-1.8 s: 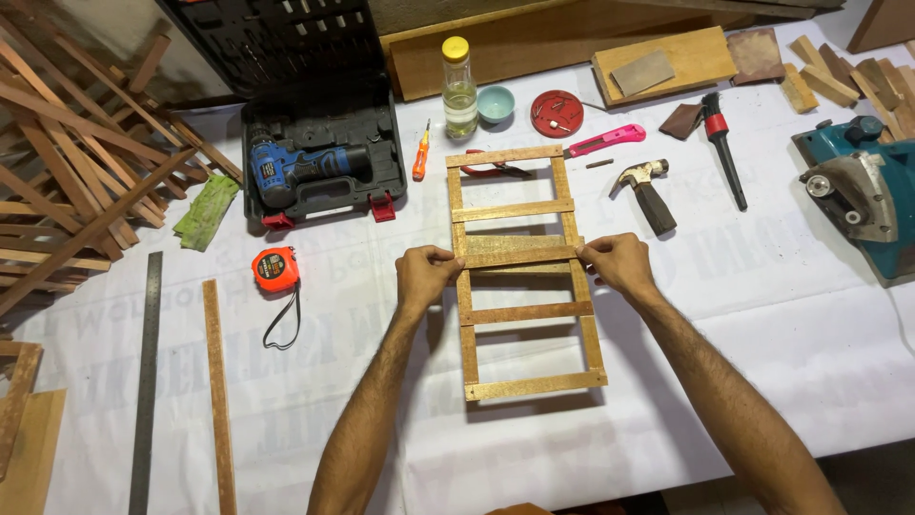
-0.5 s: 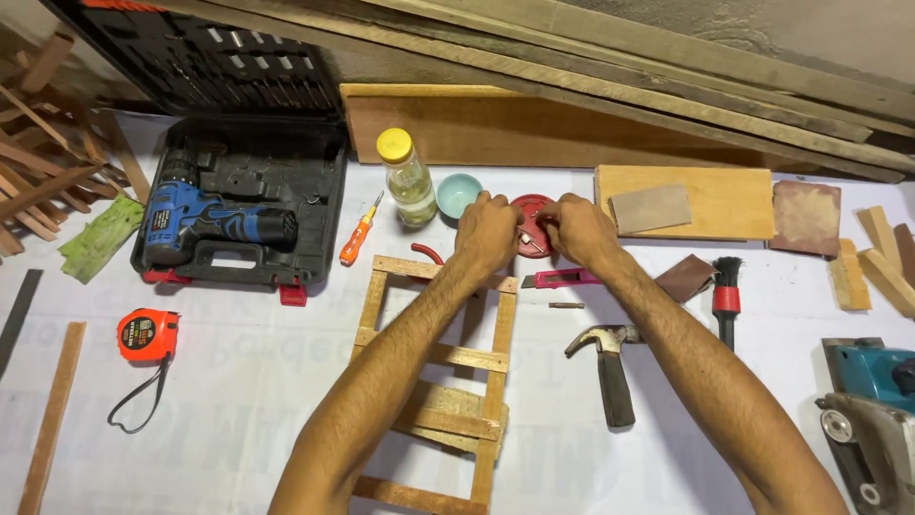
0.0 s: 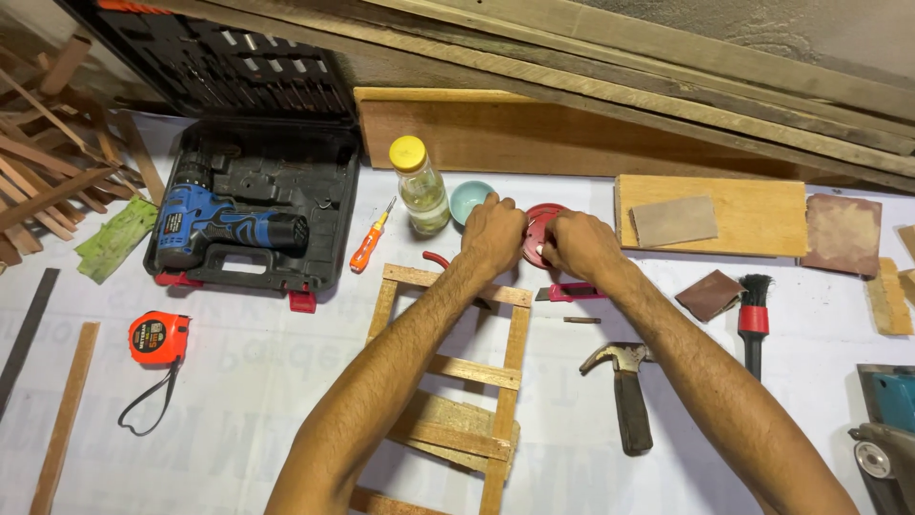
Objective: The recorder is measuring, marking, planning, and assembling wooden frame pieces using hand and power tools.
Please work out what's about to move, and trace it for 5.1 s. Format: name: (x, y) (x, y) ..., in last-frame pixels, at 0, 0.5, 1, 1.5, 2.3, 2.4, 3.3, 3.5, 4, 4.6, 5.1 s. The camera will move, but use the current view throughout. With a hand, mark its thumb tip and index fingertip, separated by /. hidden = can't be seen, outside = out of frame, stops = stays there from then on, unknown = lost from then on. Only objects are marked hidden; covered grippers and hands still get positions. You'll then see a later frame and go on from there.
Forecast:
ladder-shaped wooden frame: (440, 418) (440, 418) (440, 418) (440, 418) (440, 418) (440, 418) (435, 403) stops
claw hammer with black handle: (629, 393) (629, 393) (629, 393) (629, 393) (625, 398) (626, 393) (576, 491) (572, 500) outside (538, 513) outside
short wooden slat: (446, 436) (446, 436) (446, 436) (446, 436) (446, 436) (446, 436) (414, 409) stops
small nail: hidden hidden hidden hidden (531, 328) (520, 368) (503, 416) (504, 415) (507, 424) (507, 413) (507, 420)
left hand: (514, 236)/(517, 231) (519, 239)/(525, 232) (521, 242)/(523, 235) (534, 234)/(530, 226) (538, 338)/(533, 330) (526, 377)/(522, 366) (500, 418)/(496, 406) (502, 422)/(501, 407) (508, 435)/(503, 423) (505, 422)/(505, 407) (506, 428)/(509, 415)
right hand: (546, 247)/(554, 242) (546, 229)/(544, 221) (546, 234)/(554, 224) (551, 228)/(564, 220) (598, 362)/(630, 343) (600, 384)/(639, 356) (570, 472)/(568, 454) (565, 482)/(563, 460) (544, 504)/(543, 466) stops

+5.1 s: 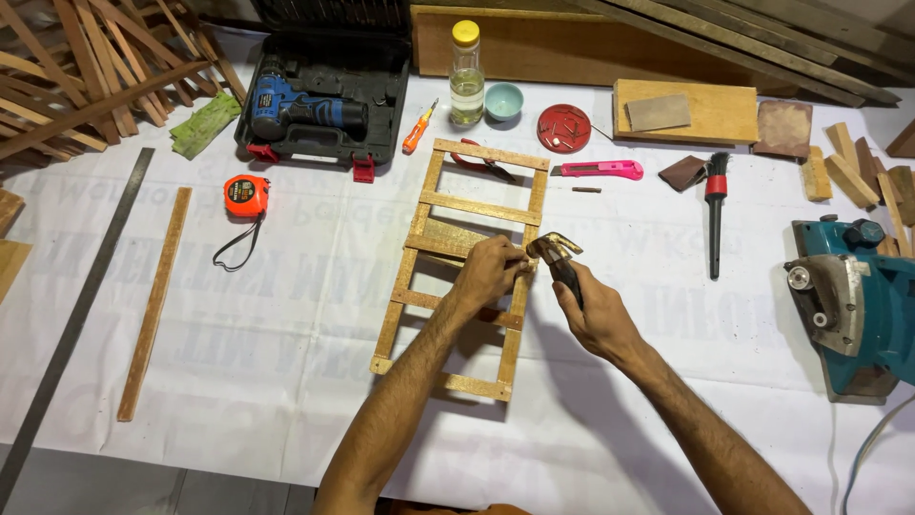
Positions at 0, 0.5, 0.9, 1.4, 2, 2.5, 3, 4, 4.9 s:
short wooden slat: (456, 249) (456, 249) (455, 248) (456, 249) (455, 249) (455, 254) (456, 256) (469, 266) (468, 266)
left hand: (527, 266)/(529, 257) (526, 265)/(526, 258) (520, 266)/(519, 252) (522, 271)/(520, 258) (521, 276)/(521, 259) (510, 272)/(506, 254) (512, 274)/(511, 258) (526, 278)/(523, 257) (526, 278)/(524, 258)
right hand: (558, 285)/(560, 271) (555, 290)/(559, 275) (557, 286)/(559, 276) (559, 286)/(560, 278) (556, 285)/(560, 280) (541, 305)/(556, 297) (520, 309)/(540, 295) (564, 283)/(574, 278) (555, 288)/(565, 288)

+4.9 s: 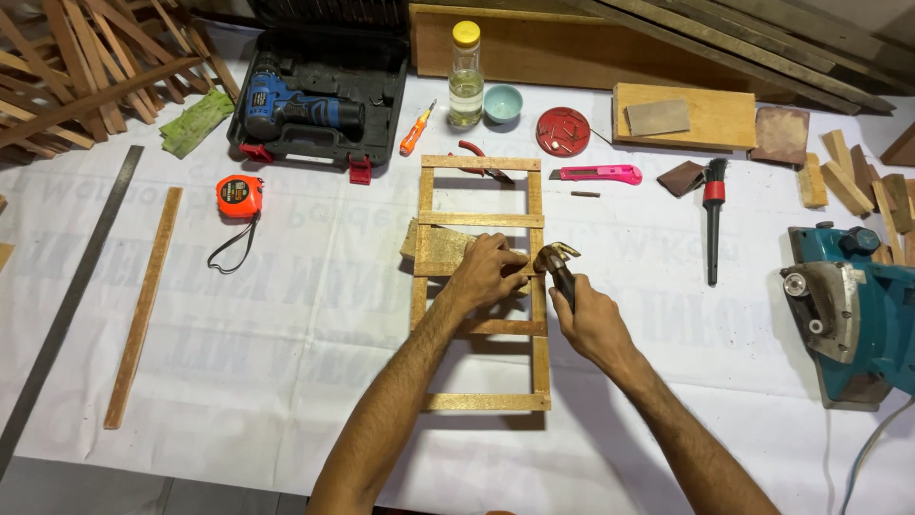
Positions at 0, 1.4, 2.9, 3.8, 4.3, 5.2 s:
ladder-shaped wooden frame: (480, 278) (485, 278) (476, 288) (471, 291) (472, 291) (464, 300)
claw hammer with black handle: (562, 278) (583, 264) (599, 269) stops
short wooden slat: (469, 269) (475, 272) (477, 284) (477, 282) (478, 282) (463, 306)
left hand: (528, 282)/(526, 261) (532, 285)/(530, 265) (455, 225)/(460, 216) (462, 230)/(466, 224) (463, 228)/(466, 222) (533, 151)/(535, 147)
right hand: (558, 292)/(568, 293) (570, 267)/(586, 252) (504, 341)/(495, 349) (460, 262)/(477, 250) (460, 260)/(479, 248) (566, 143)/(566, 134)

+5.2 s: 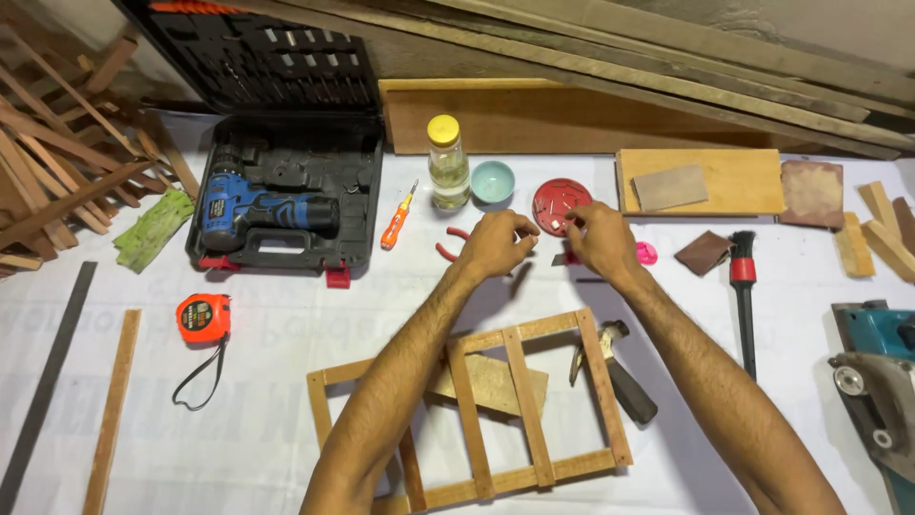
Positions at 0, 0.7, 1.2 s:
small nail: hidden (554, 223) (576, 239)
left hand: (534, 240)/(535, 232) (549, 224)/(546, 217) (576, 243)/(570, 236)
right hand: (569, 226)/(569, 214) (563, 217)/(569, 216) (578, 240)/(578, 244)

